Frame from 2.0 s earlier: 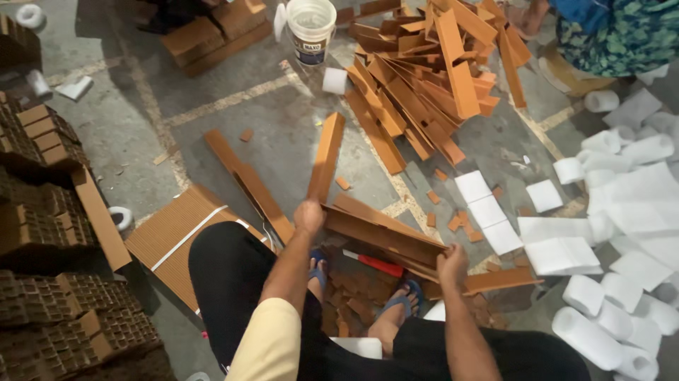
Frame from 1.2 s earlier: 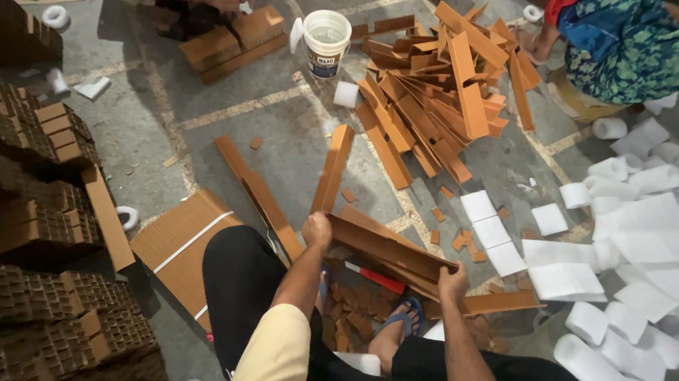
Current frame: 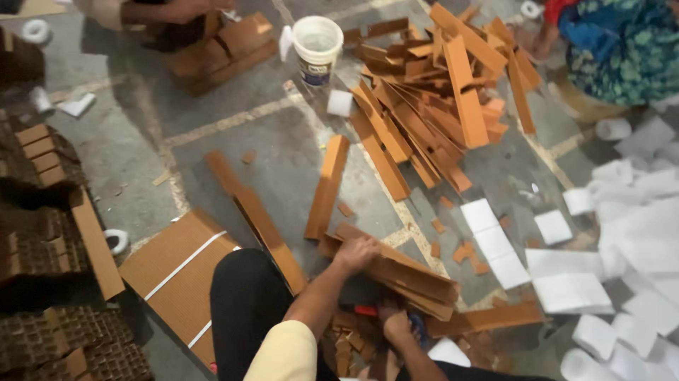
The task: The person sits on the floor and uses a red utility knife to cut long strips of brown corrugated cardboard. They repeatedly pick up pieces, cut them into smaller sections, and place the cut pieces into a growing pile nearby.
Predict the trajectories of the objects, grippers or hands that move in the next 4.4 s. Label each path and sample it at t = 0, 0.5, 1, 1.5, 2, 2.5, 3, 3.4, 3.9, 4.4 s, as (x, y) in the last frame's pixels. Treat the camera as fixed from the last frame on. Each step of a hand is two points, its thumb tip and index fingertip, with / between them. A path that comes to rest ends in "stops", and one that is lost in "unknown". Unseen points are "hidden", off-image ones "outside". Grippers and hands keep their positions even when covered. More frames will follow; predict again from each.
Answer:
red utility knife: (367, 310) (399, 293) (396, 281) (390, 281) (388, 256) (397, 285) (394, 277) (391, 258) (377, 315) (394, 316)
folded brown cardboard strip: (395, 269) (390, 266) (389, 264) (388, 264) (393, 264) (387, 268) (383, 259) (383, 257) (388, 267) (396, 269)
left hand: (371, 254)/(374, 252) (374, 252)/(374, 250) (373, 253)/(373, 253) (375, 253)/(375, 255) (377, 256)/(377, 253) (376, 256)/(379, 251) (378, 250)/(378, 248) (379, 254)/(381, 251) (385, 258)/(385, 254) (372, 277)/(384, 255)
right hand: (379, 304)/(376, 292) (397, 307)/(404, 289) (391, 292)/(402, 278) (386, 292)/(394, 289) (389, 271)/(388, 271) (392, 295)/(398, 293) (388, 287)/(399, 286) (392, 269)/(395, 271) (379, 323)/(383, 320) (397, 272)/(399, 257)

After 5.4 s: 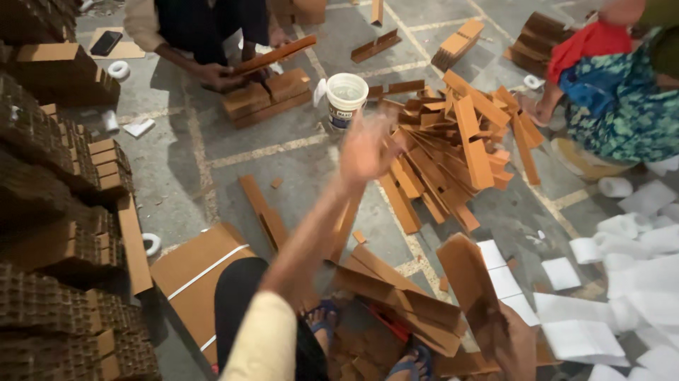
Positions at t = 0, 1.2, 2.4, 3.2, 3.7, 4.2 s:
folded brown cardboard strip: (472, 291) (475, 280) (427, 290) (414, 255) (445, 146) (445, 146)
notched cardboard template strip: (397, 297) (397, 297) (397, 297) (397, 297) (397, 297) (364, 272)
left hand: (399, 142)/(392, 116) (448, 302)/(450, 283) (427, 275)/(429, 284) (403, 255)/(401, 251) (361, 247)/(361, 235) (320, 256)/(309, 251)
right hand: (492, 311)/(487, 301) (466, 297)/(461, 291) (428, 301)/(430, 292) (391, 312)/(400, 300) (454, 212)/(460, 207) (397, 310)/(403, 290)

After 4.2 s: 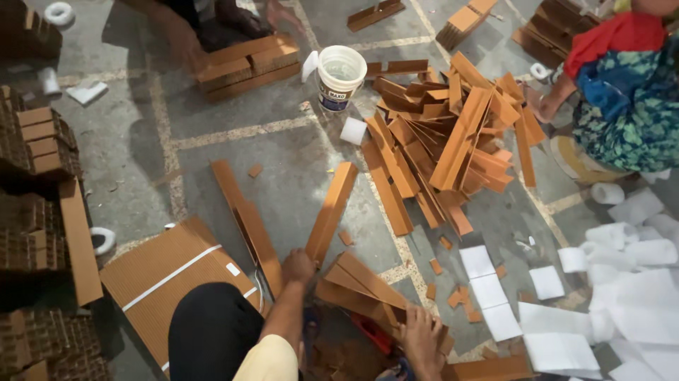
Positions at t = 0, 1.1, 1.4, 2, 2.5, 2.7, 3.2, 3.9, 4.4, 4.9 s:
folded brown cardboard strip: (331, 215) (314, 210) (325, 208) (471, 212) (394, 308) (388, 304) (374, 303) (383, 303) (384, 301) (389, 307)
notched cardboard template strip: (380, 312) (385, 313) (389, 321) (422, 338) (399, 347) (396, 333) (379, 316) hidden hidden hidden
left hand: (317, 262)/(304, 256) (314, 247)/(295, 241) (331, 239)/(331, 242) (425, 269)/(424, 264) (357, 284)/(354, 279) (346, 279)/(346, 280) (332, 277)/(334, 274) (319, 262)/(323, 258) (321, 266)/(319, 256) (379, 287)/(381, 282)
right hand: (400, 324)/(408, 302) (404, 326)/(412, 300) (414, 319)/(413, 307) (436, 327)/(433, 313) (419, 338)/(413, 325) (420, 331)/(416, 323) (425, 317)/(422, 309) (444, 324)/(454, 319) (446, 329)/(471, 322) (368, 346)/(368, 327)

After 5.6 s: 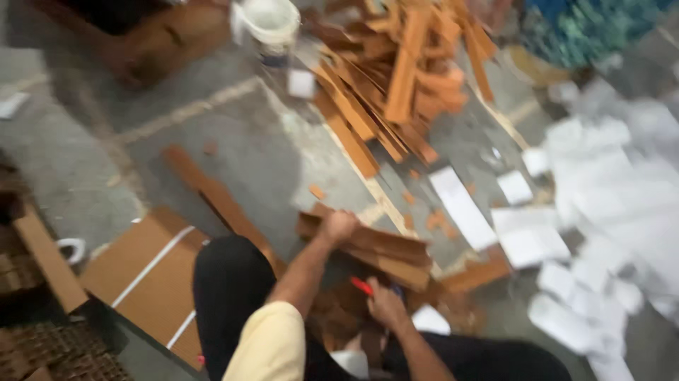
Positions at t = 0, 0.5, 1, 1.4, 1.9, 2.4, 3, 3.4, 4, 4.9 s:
red utility knife: (362, 286) (370, 251) (365, 251) (366, 241) (390, 199) (396, 201) (402, 202) (378, 252) (374, 255) (357, 284)
folded brown cardboard strip: (366, 239) (361, 241) (365, 238) (366, 242) (370, 228) (384, 218) (369, 237) (363, 241) (362, 241) (374, 238)
left hand: (351, 225)/(349, 227) (348, 228)/(348, 230) (353, 227)/(352, 227) (356, 231)/(361, 225) (363, 218)/(363, 218) (374, 210)/(383, 207) (363, 229)/(365, 228) (359, 230)/(359, 229) (358, 232)/(361, 231) (360, 238)/(367, 224)
right hand: (368, 295)/(369, 278) (366, 263)/(375, 253) (361, 262)/(371, 261) (368, 251)/(371, 250) (396, 212)/(406, 200) outside (404, 214)/(410, 207) (375, 261)/(383, 256) (370, 262)/(378, 261) (366, 284)/(367, 276)

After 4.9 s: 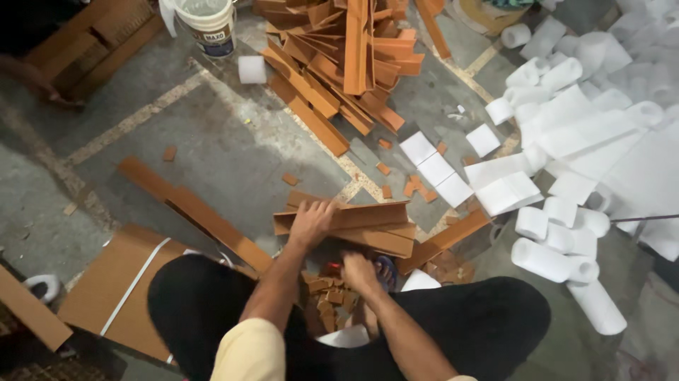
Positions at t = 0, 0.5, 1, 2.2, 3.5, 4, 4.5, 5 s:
red utility knife: (335, 266) (340, 250) stops
folded brown cardboard strip: (342, 218) (347, 218) (391, 176) (306, 185) (298, 18) stops
folded brown cardboard strip: (220, 228) (220, 228) (220, 228) (220, 228) (201, 225) (245, 173) (326, 217) (321, 213)
notched cardboard template strip: hidden hidden (331, 236) (350, 236) (327, 228) (328, 231) (346, 238) (328, 223)
left hand: (327, 220)/(330, 205) (322, 230)/(330, 217) (370, 199)/(372, 189) (301, 177)/(300, 180) (210, 239)/(201, 239) (236, 196)/(229, 194) (310, 206)/(310, 205) (284, 213)/(277, 195)
right hand: (341, 263)/(341, 255) (345, 203)/(343, 204) (385, 188)/(384, 186) (345, 237)/(347, 224) (347, 224)/(345, 213) (361, 227)/(354, 216) (377, 238)/(367, 225) (362, 212)/(359, 199)

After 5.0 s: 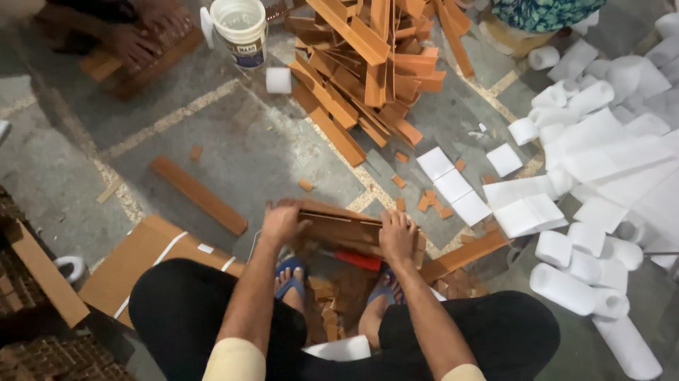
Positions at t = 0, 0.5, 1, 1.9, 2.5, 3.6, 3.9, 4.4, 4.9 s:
red utility knife: (356, 259) (356, 259) (356, 259) (342, 266) (366, 267) (360, 248) (360, 245) (356, 234) (364, 244)
left hand: (306, 221)/(301, 203) (282, 214)/(281, 207) (279, 217)/(280, 211) (332, 219)/(337, 217) (335, 219)/(334, 219) (335, 220)/(340, 217) (337, 224)/(343, 217) (336, 218)/(340, 214) (341, 219)/(343, 217)
right hand: (384, 227)/(383, 213) (408, 233)/(417, 224) (406, 229)/(423, 219) (349, 265)/(347, 250) (364, 276)/(367, 260) (350, 254)/(359, 249) (350, 251)/(359, 250) (350, 239)/(356, 240) (355, 249)/(363, 246)

